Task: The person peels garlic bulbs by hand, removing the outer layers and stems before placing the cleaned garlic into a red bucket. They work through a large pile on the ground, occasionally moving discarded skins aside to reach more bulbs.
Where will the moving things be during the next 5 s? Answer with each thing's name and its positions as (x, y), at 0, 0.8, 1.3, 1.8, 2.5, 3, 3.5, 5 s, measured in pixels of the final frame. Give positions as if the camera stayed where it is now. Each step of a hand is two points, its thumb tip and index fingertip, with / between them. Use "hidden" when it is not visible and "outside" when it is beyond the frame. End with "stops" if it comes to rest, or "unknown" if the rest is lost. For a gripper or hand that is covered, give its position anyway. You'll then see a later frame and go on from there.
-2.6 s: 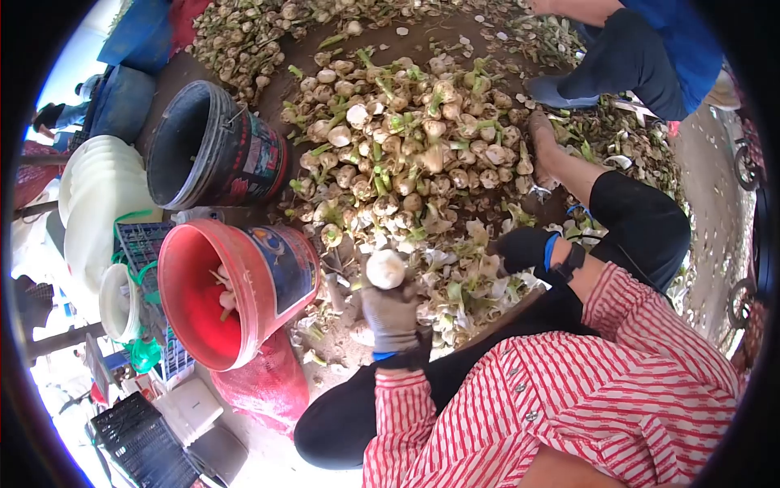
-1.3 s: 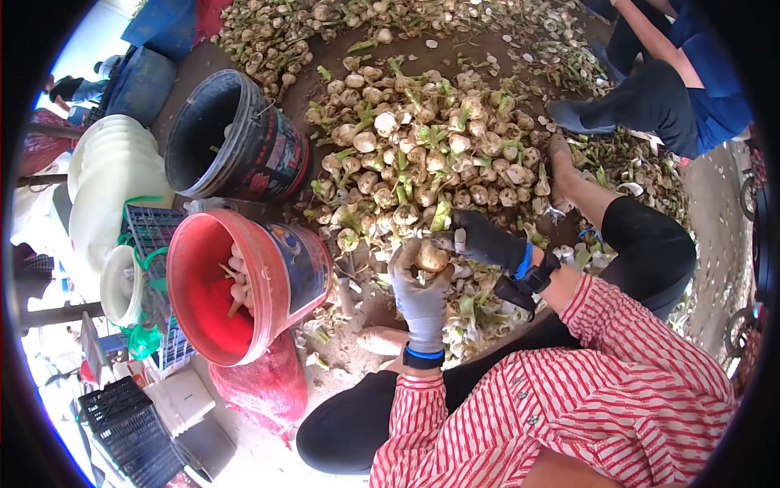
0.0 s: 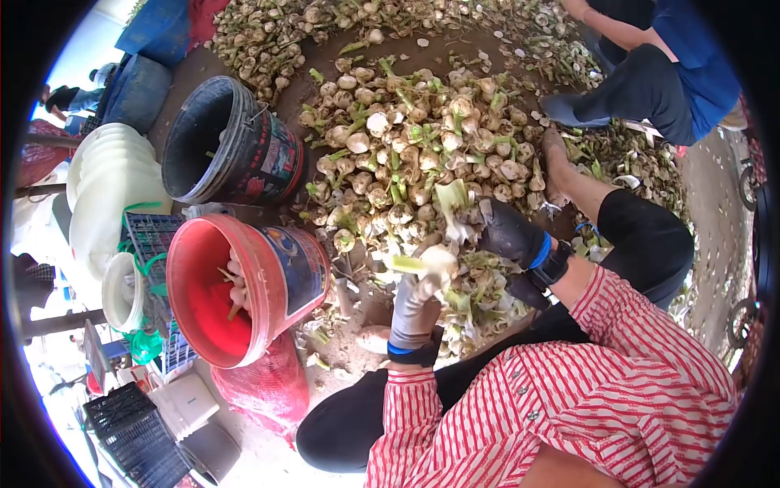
garlic bulb with green stem: (436, 264) (417, 267) (423, 267) (369, 276) (162, 167) (196, 153) (196, 153) hidden
left hand: (425, 279)/(432, 252) (412, 284)/(412, 246) (428, 272)/(412, 238) (388, 273)/(380, 250) (171, 193)/(185, 168) (229, 153)/(265, 124) (228, 124)/(269, 58) (389, 220)/(381, 209)
right hand: (473, 220)/(448, 214) (472, 226)/(456, 205) (454, 244)/(432, 232) (478, 284)/(447, 247) (484, 264)/(465, 250) (479, 269)/(456, 234) (296, 164)/(275, 129) (465, 242)/(458, 213)

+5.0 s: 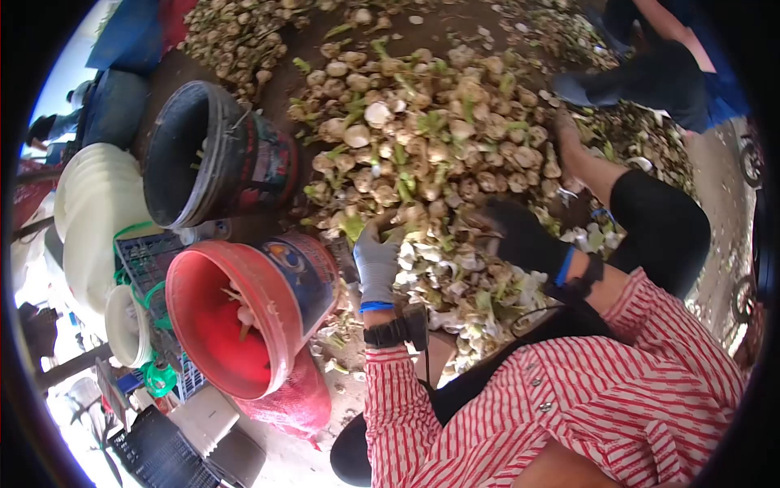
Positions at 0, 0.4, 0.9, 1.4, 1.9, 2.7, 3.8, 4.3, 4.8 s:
garlic bulb with green stem: hidden (498, 254) (483, 289) (455, 291) (450, 280) (454, 293) (277, 263) hidden hidden
left hand: (404, 228)/(393, 215) (496, 244)/(465, 211) (495, 298)/(469, 270) (431, 310)/(438, 270) (454, 303)/(435, 264) (450, 293)/(442, 269) (286, 309)/(307, 268) (419, 273)/(406, 257) (456, 285)/(425, 267)
right hand: (488, 246)/(478, 213) (499, 231)/(495, 223) (485, 267)/(476, 254) (476, 276)/(462, 248) (486, 285)/(476, 284) (506, 283)/(496, 255) (522, 232)/(505, 216) (446, 229)/(434, 229) (447, 273)/(438, 264)

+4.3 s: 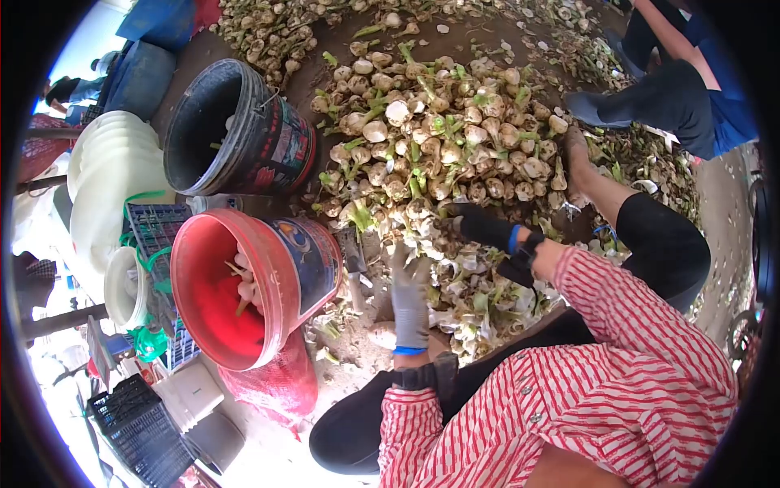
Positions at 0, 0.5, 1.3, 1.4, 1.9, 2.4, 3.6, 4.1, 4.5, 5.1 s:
garlic bulb with green stem: hidden (440, 264) (435, 285) (439, 277) (440, 295) (438, 284) hidden hidden hidden hidden
bunch of loose garlic skins: (478, 299) (478, 299) (478, 299) (478, 299) (478, 299) (478, 299) (445, 291) (502, 269) (593, 245) (593, 245)
left hand: (421, 261)/(410, 246) (455, 274)/(428, 253) (408, 281)/(444, 270) (431, 285)/(434, 268) (450, 300)/(446, 286) (417, 295)/(424, 276) (322, 300)/(335, 275) (348, 289)/(361, 268) (341, 296)/(351, 275) (394, 276)/(407, 252)
right hand: (451, 225)/(440, 224) (448, 260)/(441, 251) (454, 269)/(445, 243) (460, 265)/(453, 245) (479, 269)/(479, 278) (517, 282)/(491, 285) (451, 295)/(438, 287) (535, 278)/(533, 274) (458, 299)/(453, 292) (534, 247)/(533, 240)

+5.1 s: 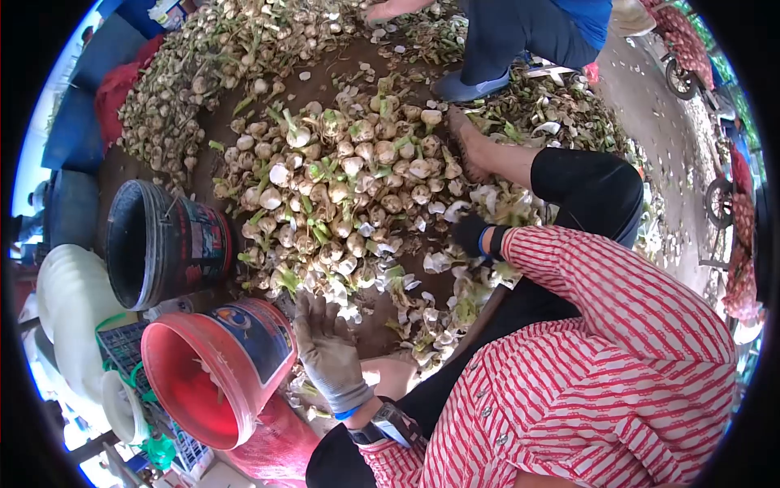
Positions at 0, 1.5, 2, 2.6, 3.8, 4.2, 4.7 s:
garlic bulb with green stem: hidden (389, 285) (368, 303) (389, 305) (363, 310) (362, 306) (171, 402)
left hand: (295, 325)/(301, 300) (402, 290)/(370, 274) (348, 315)/(366, 297) (363, 317)/(358, 304) (339, 327)/(350, 312) (339, 325)/(351, 307) (230, 400)/(225, 362)
right hand: (453, 240)/(450, 234) (385, 274)/(390, 263) (390, 285)/(376, 278) (391, 291)/(382, 292) (384, 279)/(366, 283) (379, 315)/(364, 311) (388, 228)/(380, 213)

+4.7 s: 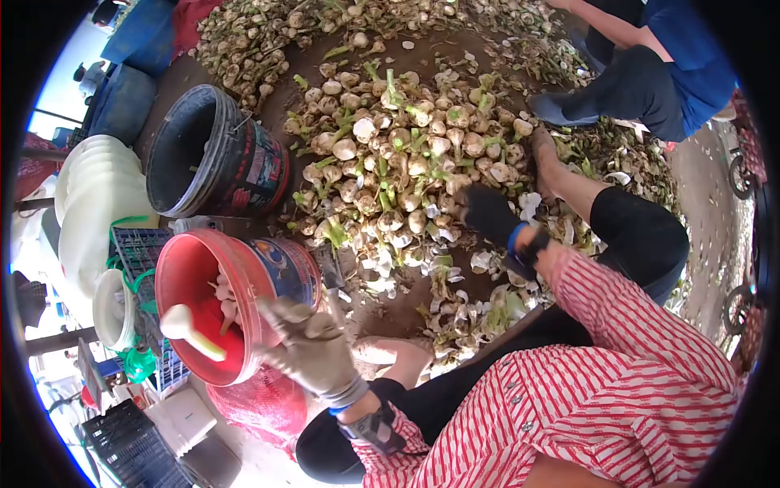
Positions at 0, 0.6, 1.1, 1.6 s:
garlic bulb with green stem: (178, 322) (214, 308) stops
garlic bulb with green stem: hidden (405, 266) (416, 284) (409, 288)
left hand: (262, 341)/(273, 299) (429, 276)/(391, 254) (438, 292)/(398, 268) (377, 299)/(406, 273)
right hand: (463, 216)/(458, 199) (430, 235)/(421, 237) (417, 272)/(421, 270) (432, 273)/(422, 256)

